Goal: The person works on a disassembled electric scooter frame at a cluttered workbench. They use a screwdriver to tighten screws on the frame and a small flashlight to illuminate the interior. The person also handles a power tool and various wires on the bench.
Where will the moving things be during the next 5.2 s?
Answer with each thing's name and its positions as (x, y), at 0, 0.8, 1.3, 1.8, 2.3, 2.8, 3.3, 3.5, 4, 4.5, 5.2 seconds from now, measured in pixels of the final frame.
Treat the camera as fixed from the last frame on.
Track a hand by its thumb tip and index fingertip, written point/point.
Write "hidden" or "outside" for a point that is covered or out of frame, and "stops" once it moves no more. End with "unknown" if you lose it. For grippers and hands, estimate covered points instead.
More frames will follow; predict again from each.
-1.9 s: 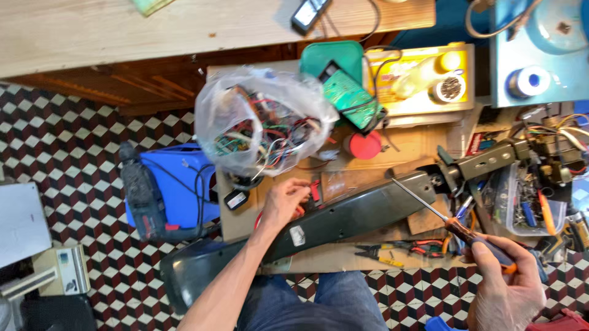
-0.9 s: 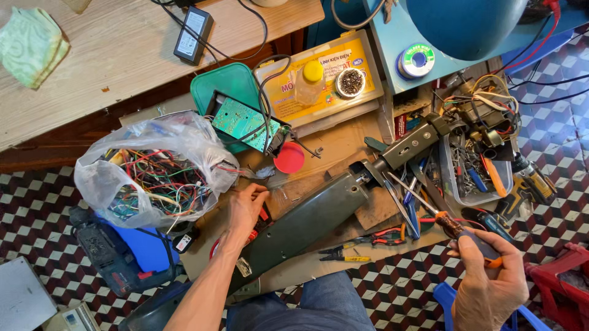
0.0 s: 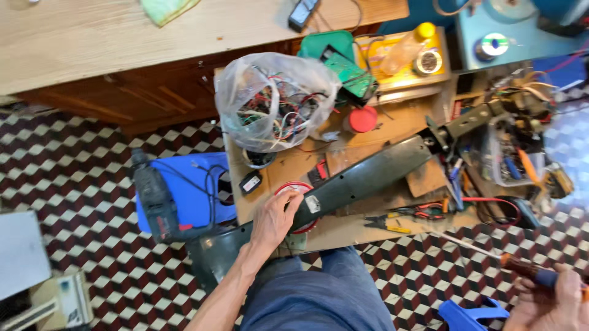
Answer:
long dark green column frame with motor: (370, 175) (375, 183) (385, 187) (383, 187) (386, 187) (396, 191) stops
screwdriver with blue and orange handle: (508, 262) (471, 176) (489, 169) (483, 182) (484, 182) (500, 195) (457, 202) (405, 217) (367, 229) (347, 237) (282, 244)
small metal screw: hidden hidden hidden hidden hidden hidden (344, 207) (320, 225) (287, 241) (274, 243) hidden
left hand: (300, 200)/(297, 193) (372, 207)/(368, 160) (378, 217)/(376, 168) (376, 216)/(375, 166) (358, 177)/(355, 167) (353, 159)/(347, 155) (339, 216)/(343, 205) (310, 231)/(319, 221) (274, 248)/(282, 235) (262, 248)/(272, 233) (259, 253)/(258, 244)
right hand: (562, 277)/(551, 271) (483, 123)/(479, 135) (486, 134)/(485, 142) (485, 147)/(483, 155) (484, 142)/(483, 150) (489, 161)/(488, 159) (532, 165)/(482, 180) (476, 195)/(436, 201) (423, 205)/(391, 210) (374, 218)/(366, 215) (275, 241)/(287, 230)

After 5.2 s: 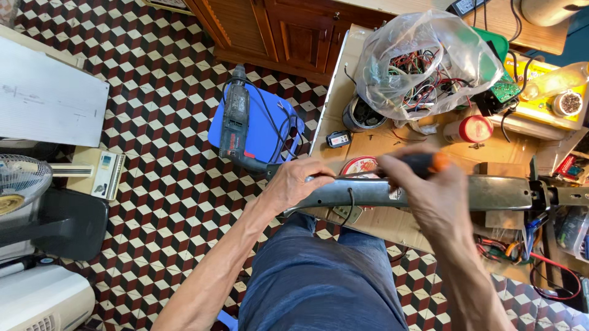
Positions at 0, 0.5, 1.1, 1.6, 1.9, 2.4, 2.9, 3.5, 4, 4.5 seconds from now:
screwdriver with blue and orange handle: (385, 171) (336, 153) (334, 161) (326, 170) (326, 172) (326, 175) (326, 179) (336, 174) (351, 174) (353, 168)
left hand: (329, 183)/(330, 175) (321, 178)/(321, 173) (317, 180)/(316, 175) (320, 179)/(322, 175) (315, 177)/(314, 174) (312, 176)/(306, 154) (295, 195)/(278, 178) (298, 195)/(270, 178) (305, 195)/(274, 178) (306, 192)/(276, 175)
right hand: (386, 163)/(390, 163) (323, 148)/(333, 148) (314, 162)/(329, 161) (312, 172)/(325, 165) (316, 175)/(316, 163) (320, 173)/(323, 164) (327, 178)/(341, 171) (335, 176)/(352, 167) (353, 180)/(354, 165) (360, 175)/(358, 159)

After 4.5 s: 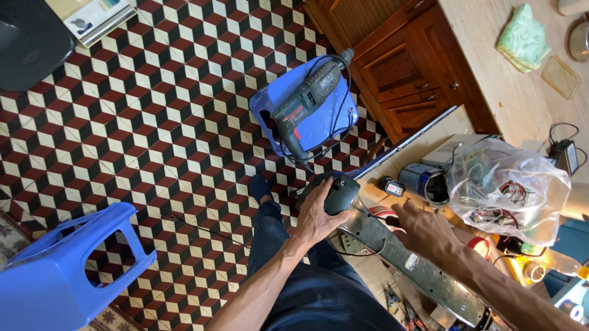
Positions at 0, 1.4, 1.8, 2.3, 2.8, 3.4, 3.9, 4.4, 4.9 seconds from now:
right hand: (394, 232)/(402, 218) (385, 218)/(397, 206) (388, 212)/(401, 200) (388, 213)/(402, 200) (392, 206)/(408, 204) (392, 212)/(402, 200) (391, 206)/(407, 207) stops

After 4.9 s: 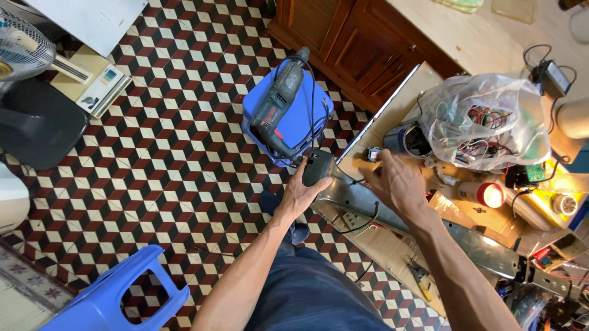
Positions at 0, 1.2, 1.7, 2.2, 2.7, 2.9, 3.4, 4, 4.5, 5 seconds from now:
left hand: (331, 181)/(307, 156) (329, 182)/(305, 157) (329, 181)/(306, 155) (326, 181)/(305, 154) (325, 180)/(303, 155) (324, 179)/(302, 155) (338, 191)/(343, 170) (332, 167)/(333, 166) (335, 172)/(342, 174) (335, 170)/(340, 170)
right hand: (366, 172)/(381, 168) (366, 176)/(374, 162) (364, 174)/(372, 167) (363, 172)/(378, 167) (363, 173)/(373, 163) (358, 171)/(369, 164) (350, 169)/(361, 159) (347, 167)/(355, 155) (355, 151)/(362, 171) (345, 169)/(358, 149)

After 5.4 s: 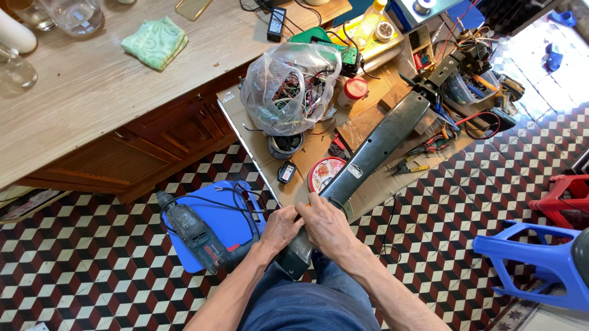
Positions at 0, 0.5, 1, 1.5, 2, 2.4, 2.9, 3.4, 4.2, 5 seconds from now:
left hand: (302, 216)/(298, 214) (299, 216)/(297, 213) (300, 216)/(296, 214) (298, 219)/(298, 214) (301, 216)/(296, 213) (298, 216)/(296, 210) (296, 215)/(293, 214) (298, 217)/(294, 215) (293, 233)/(279, 208) (287, 225)/(277, 209)
right hand: (308, 223)/(305, 212) (304, 217)/(303, 210) (300, 215)/(302, 209) (296, 215)/(309, 213) (307, 223)/(300, 213) (302, 219)/(303, 209) (301, 215)/(301, 206) (302, 223)/(296, 211) (298, 221)/(295, 204) (308, 212)/(311, 204)

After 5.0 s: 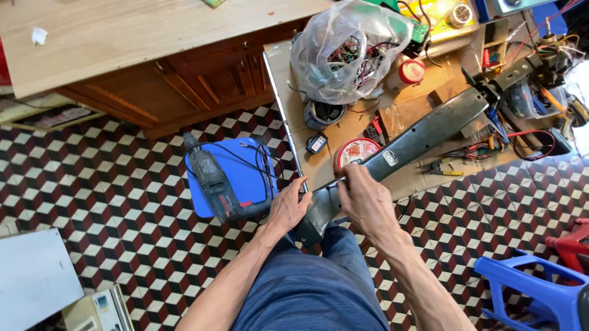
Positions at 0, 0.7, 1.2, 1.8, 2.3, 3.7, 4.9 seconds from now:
long dark green column frame with motor: (435, 127) (435, 127) (435, 127) (435, 127) (435, 127) (438, 113) (437, 103)
screwdriver with blue and orange handle: (344, 181) (350, 185) hidden hidden (372, 192) (488, 145) (451, 124)
left hand: (310, 193)/(304, 175) (321, 198)/(317, 184) (334, 218)/(318, 188) (332, 216)/(316, 190) (330, 214)/(322, 184) (394, 163)/(376, 127) (395, 159)/(379, 130)
right hand: (341, 183)/(346, 176) (347, 184)/(355, 175) (326, 198)/(327, 187) (320, 184)/(333, 181) (374, 201)/(378, 191) (502, 149)/(500, 143) (448, 129)/(451, 117)

